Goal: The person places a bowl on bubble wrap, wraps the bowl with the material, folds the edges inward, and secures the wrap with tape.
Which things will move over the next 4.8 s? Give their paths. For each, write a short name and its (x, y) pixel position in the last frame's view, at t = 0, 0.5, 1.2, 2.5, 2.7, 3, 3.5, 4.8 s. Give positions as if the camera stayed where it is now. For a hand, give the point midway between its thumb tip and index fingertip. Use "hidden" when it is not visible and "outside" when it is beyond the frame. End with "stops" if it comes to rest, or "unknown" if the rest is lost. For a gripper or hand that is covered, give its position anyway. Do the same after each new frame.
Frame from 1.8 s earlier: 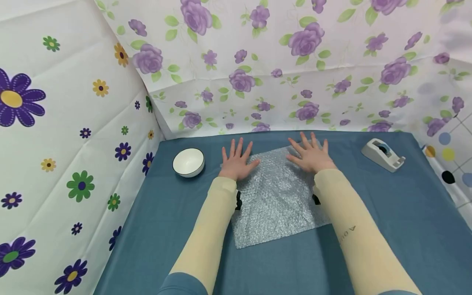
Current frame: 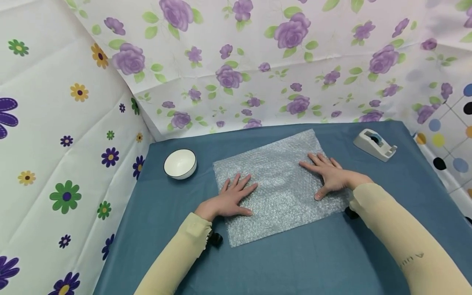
clear bubble wrap sheet: (278, 184) (278, 183) (274, 180) (270, 182) stops
right hand: (302, 178) (299, 179) (293, 184) (304, 184) unknown

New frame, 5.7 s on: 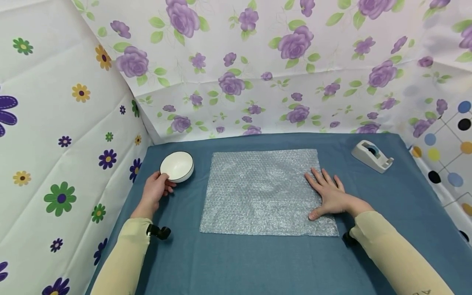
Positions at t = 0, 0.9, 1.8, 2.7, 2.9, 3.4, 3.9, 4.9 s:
white bowl with dark rim: (177, 167) (246, 175) (269, 179) stops
left hand: (168, 174) (230, 174) (252, 177) (255, 180) (254, 181) (250, 182) (238, 177) (242, 183)

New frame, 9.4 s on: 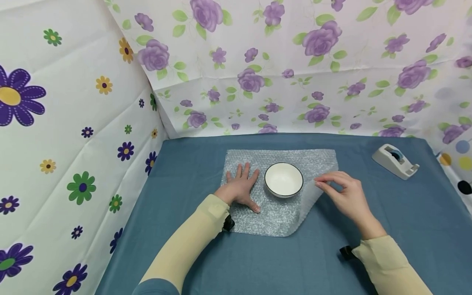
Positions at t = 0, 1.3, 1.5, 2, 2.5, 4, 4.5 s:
right hand: (312, 182) (284, 158) (284, 156) (282, 164) (280, 172) stops

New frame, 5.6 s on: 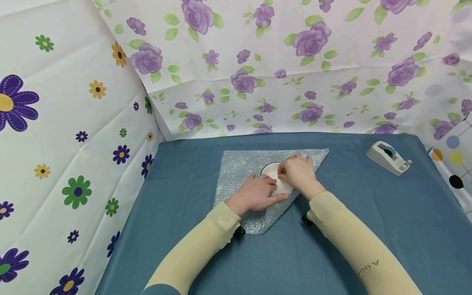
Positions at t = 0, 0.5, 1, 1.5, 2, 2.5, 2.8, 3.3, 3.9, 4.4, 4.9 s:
right hand: (275, 174) (274, 173) (305, 139) (328, 145) (325, 151) (325, 152) (325, 151) (325, 151) (327, 151) (327, 150) (325, 143)

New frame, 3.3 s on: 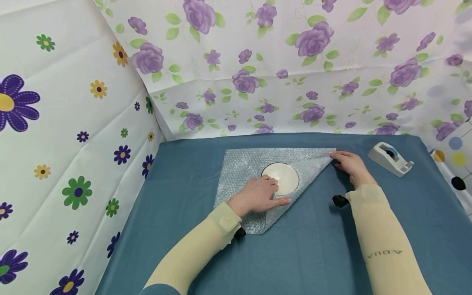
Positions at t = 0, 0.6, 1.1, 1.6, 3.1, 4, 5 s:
right hand: (327, 152) (328, 151) (329, 150) (327, 144) (295, 157) (283, 167) (281, 169)

